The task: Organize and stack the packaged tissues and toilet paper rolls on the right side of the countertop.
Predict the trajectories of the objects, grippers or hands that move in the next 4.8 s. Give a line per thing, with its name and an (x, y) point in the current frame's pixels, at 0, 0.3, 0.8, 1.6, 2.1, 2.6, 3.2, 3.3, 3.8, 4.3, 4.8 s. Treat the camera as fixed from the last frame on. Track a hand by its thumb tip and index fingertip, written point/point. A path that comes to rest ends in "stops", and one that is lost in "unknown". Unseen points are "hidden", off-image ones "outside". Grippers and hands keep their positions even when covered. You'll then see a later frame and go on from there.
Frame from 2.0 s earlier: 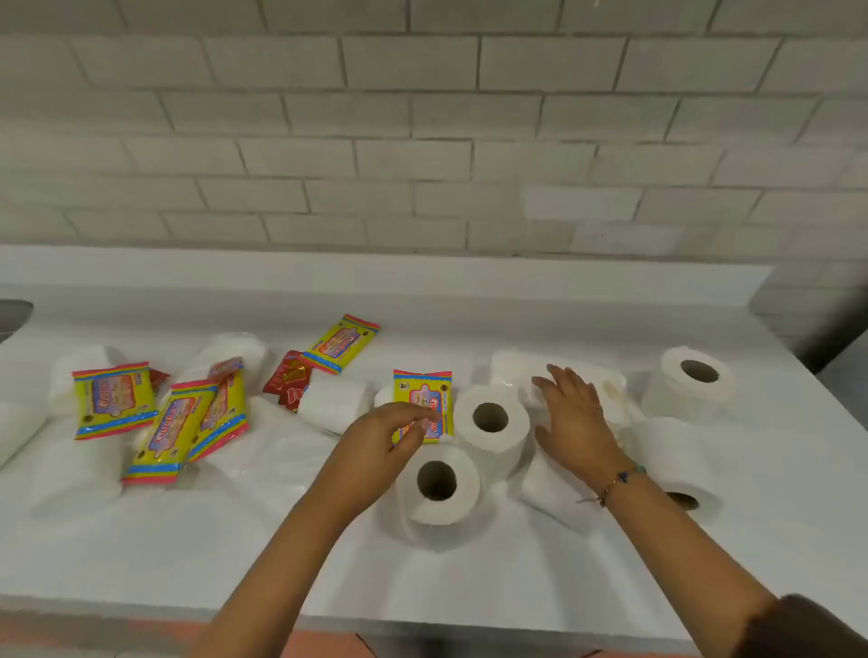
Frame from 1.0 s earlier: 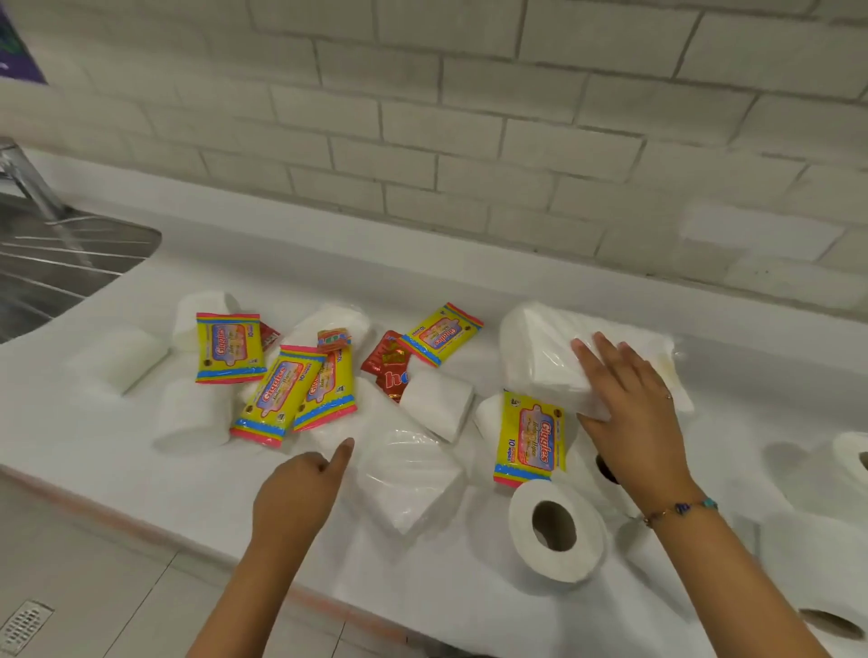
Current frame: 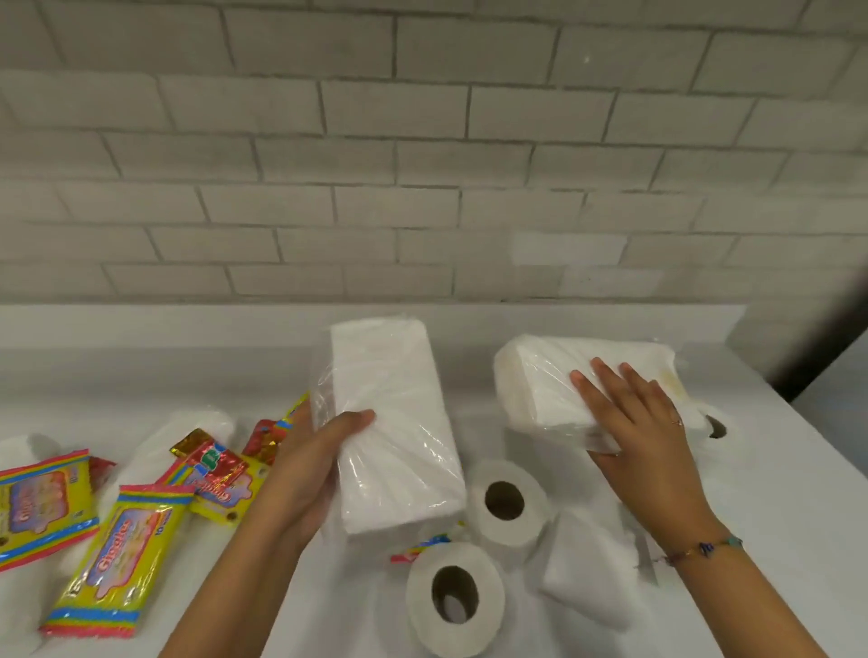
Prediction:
plastic-wrapped white tissue pack: (593, 387) (763, 391) (750, 383) (689, 365) stops
plastic-wrapped white tissue pack: (391, 421) (567, 365) (681, 299) (734, 315) (702, 326) stops
tissue pack in loose clear bag: (176, 448) (176, 448) (176, 448) (176, 448) (176, 448) (176, 448) (176, 448) (176, 448) (176, 448) (154, 432) (289, 363)
left hand: (373, 416)/(365, 386) (554, 358)/(535, 347) (690, 303)/(636, 267) (719, 331)/(769, 310) (773, 350)/(775, 331) (603, 413)/(619, 410) (254, 487)/(273, 476) (219, 486)/(239, 474) (101, 513)/(123, 498) (66, 533)/(86, 521) (166, 487)/(183, 477)
right hand: (583, 446)/(576, 373) (740, 438)/(755, 369) (760, 399)/(739, 357) (776, 398)/(776, 360) (814, 392)/(797, 369) (655, 414)/(636, 403) (341, 468)/(331, 459) (307, 467)/(298, 459) (213, 428)/(250, 417) (184, 414)/(217, 391) (360, 341)/(350, 341)

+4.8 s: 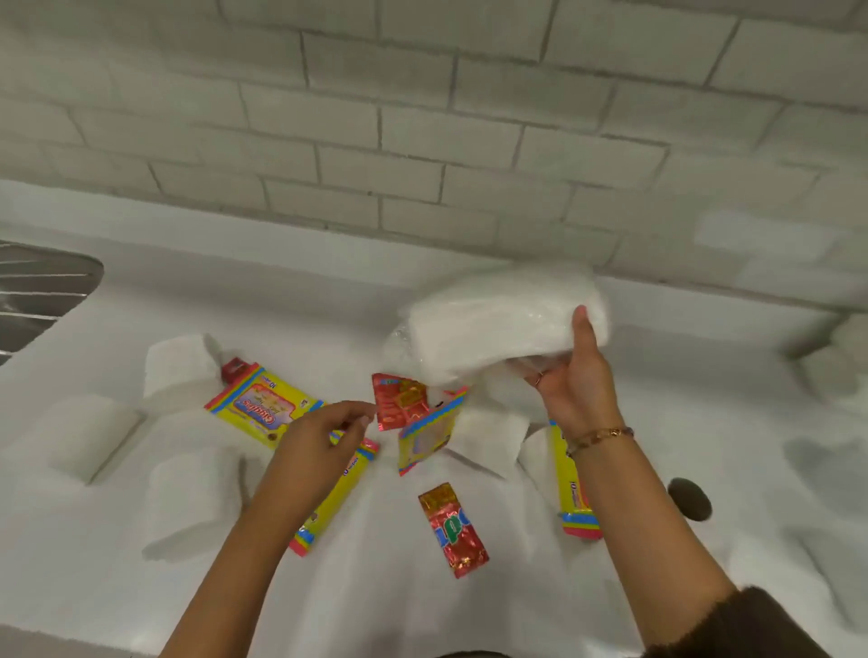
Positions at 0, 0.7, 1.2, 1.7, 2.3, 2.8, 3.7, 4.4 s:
tissue pack in loose clear bag: (502, 320) (784, 433) outside outside outside outside outside outside
white toilet paper roll: (635, 587) (635, 587) (639, 565) (750, 401) (767, 414) hidden hidden hidden
left hand: (364, 419)/(382, 413) (621, 502)/(623, 501) (648, 542)/(652, 529) (734, 372)/(731, 365) (759, 392)/(715, 379) outside outside outside
right hand: (574, 309)/(546, 304) outside/(846, 427) outside outside outside outside outside outside

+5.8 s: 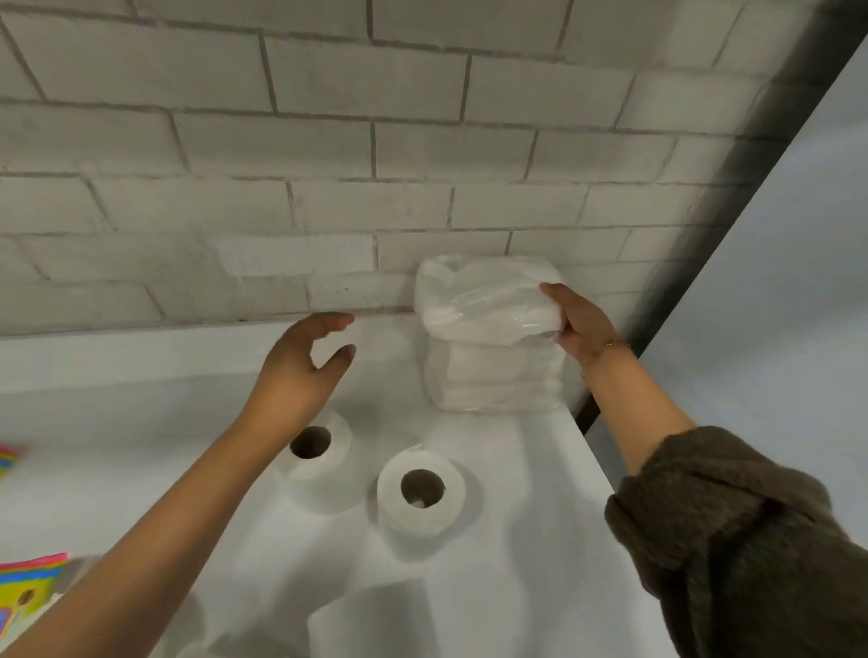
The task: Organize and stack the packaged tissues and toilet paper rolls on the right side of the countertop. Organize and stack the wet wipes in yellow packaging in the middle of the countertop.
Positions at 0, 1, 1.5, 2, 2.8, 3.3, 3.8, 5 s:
tissue pack in loose clear bag: (488, 298) (497, 326) (502, 318) stops
white toilet paper roll: (320, 459) (320, 459) (320, 459) (316, 454) (238, 415) (262, 396) (243, 406) (192, 439)
white toilet paper roll: (420, 498) (420, 498) (420, 498) (413, 494) (362, 374) stops
left hand: (353, 342)/(354, 315) (357, 365)/(372, 357) (334, 380)/(345, 370) (339, 491)/(309, 415) (255, 422)/(214, 380) (278, 392)/(241, 355) (238, 415)/(212, 384) (204, 404)/(294, 415)
right hand: (538, 287)/(538, 289) (447, 339)/(484, 307) (434, 344)/(457, 305) (396, 545)/(407, 452) (343, 396)/(367, 343) (357, 440)/(362, 429) (292, 381)/(288, 366) (215, 383)/(214, 396)

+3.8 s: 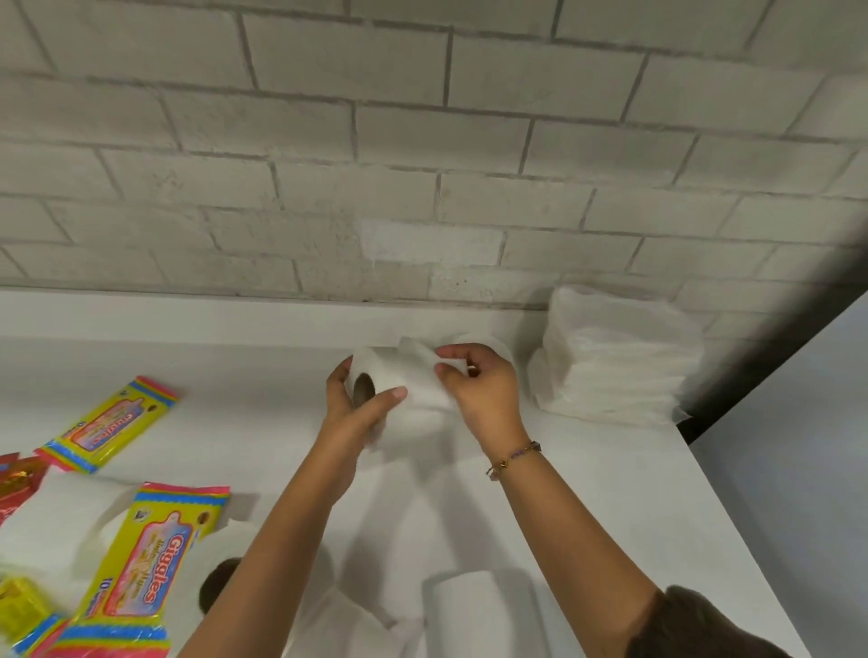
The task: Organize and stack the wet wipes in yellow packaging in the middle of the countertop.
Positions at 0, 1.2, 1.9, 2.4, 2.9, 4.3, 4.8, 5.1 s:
white toilet paper roll: (400, 380) (405, 399) (390, 376) (400, 371) (387, 373) (390, 379) stops
white toilet paper roll: (224, 583) (224, 583) (224, 583) (224, 583) (224, 583) (271, 604) (315, 393) (376, 316)
white toilet paper roll: (481, 615) (481, 615) (481, 615) (481, 615) (481, 615) (474, 619) (500, 383) (506, 322)
left hand: (398, 387)/(361, 357) (396, 373)/(463, 394) (363, 353)/(402, 350) (331, 371)/(320, 362) (204, 434)/(222, 414) outside/(252, 545) (318, 431)/(301, 341) (384, 336)/(367, 264)
right hand: (438, 363)/(436, 349) (425, 355)/(422, 366) (397, 377)/(427, 317) (392, 383)/(410, 366) (375, 394)/(382, 352) outside/(513, 558) (455, 413)/(539, 361) (468, 339)/(537, 300)

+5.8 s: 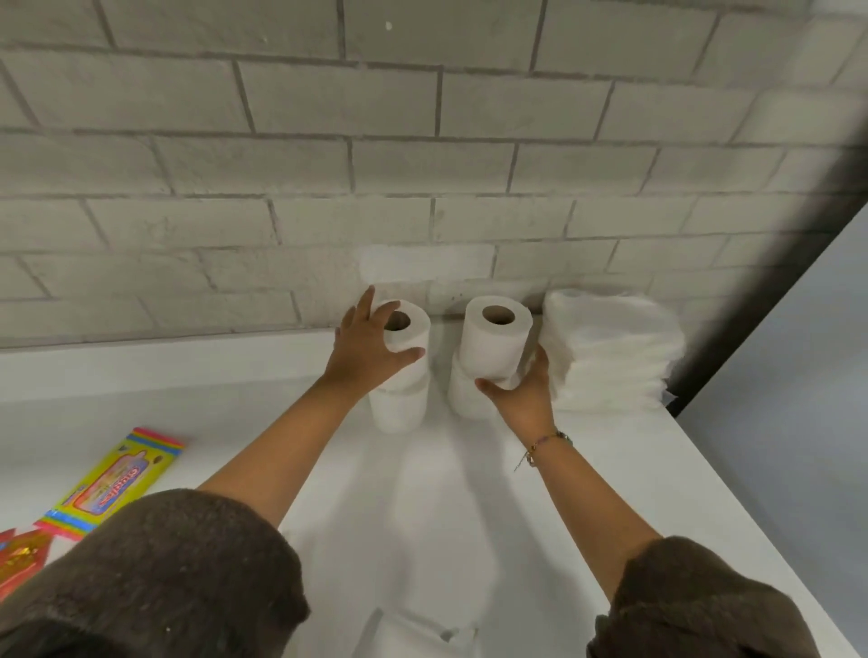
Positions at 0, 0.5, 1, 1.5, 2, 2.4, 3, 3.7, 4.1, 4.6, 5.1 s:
yellow wet wipes pack: (203, 635) (203, 635) (203, 635) (194, 628) (211, 621) (198, 605) (240, 467) (270, 418) (283, 431) stops
yellow wet wipes pack: outside outside outside outside outside outside outside (122, 403) (277, 411) (274, 420) (274, 420)
left hand: (422, 351)/(399, 301) (309, 570)/(330, 558) outside outside outside outside outside (102, 422)/(127, 385) (270, 428)/(299, 404) (76, 520)/(98, 510) outside
right hand: (474, 377)/(529, 340) (446, 550)/(446, 522) (311, 643)/(306, 618) (190, 610)/(233, 583) (192, 635)/(239, 580) outside/(212, 579) (262, 469)/(243, 451) (274, 443)/(279, 402) (296, 494)/(302, 465) (198, 583)/(196, 554) outside

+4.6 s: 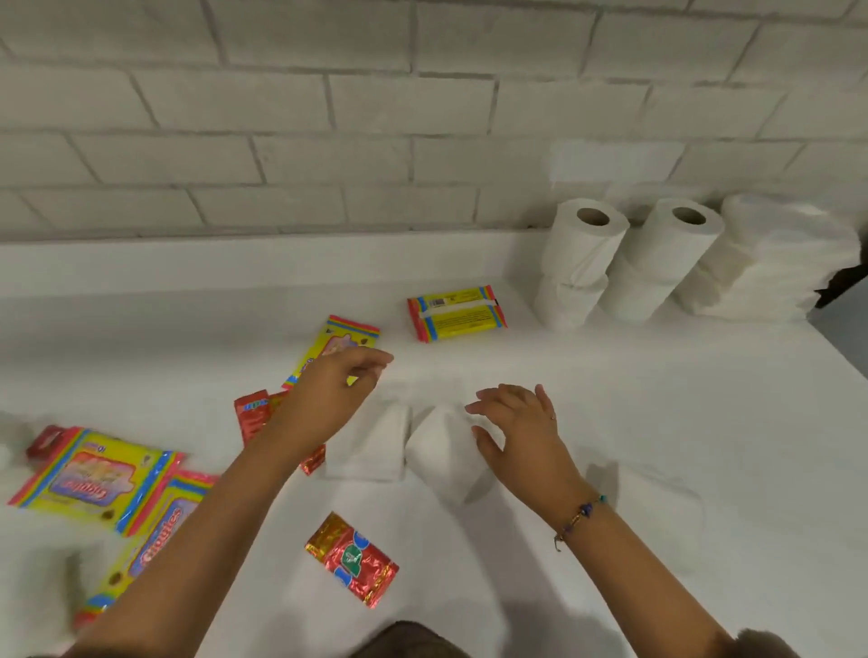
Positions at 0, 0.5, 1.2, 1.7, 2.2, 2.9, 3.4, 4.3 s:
yellow wet wipes pack: (332, 350) (332, 350) (324, 368) (363, 340) (452, 305) (457, 307) stops
yellow wet wipes pack: (152, 543) (152, 543) (172, 536) (186, 466) (330, 332) (457, 299) stops
left hand: (377, 371)/(394, 364) (213, 478)/(234, 458) (197, 571)/(180, 531) (157, 502)/(161, 489) (306, 351)/(317, 337) (455, 319)/(464, 305) (349, 378)/(365, 371) outside
right hand: (476, 426)/(465, 406) (336, 450)/(320, 441) (340, 377)/(340, 368) (393, 350)/(385, 346) (471, 313)/(467, 310) (515, 378)/(506, 378) (469, 387)/(458, 383) (59, 550)/(76, 497)

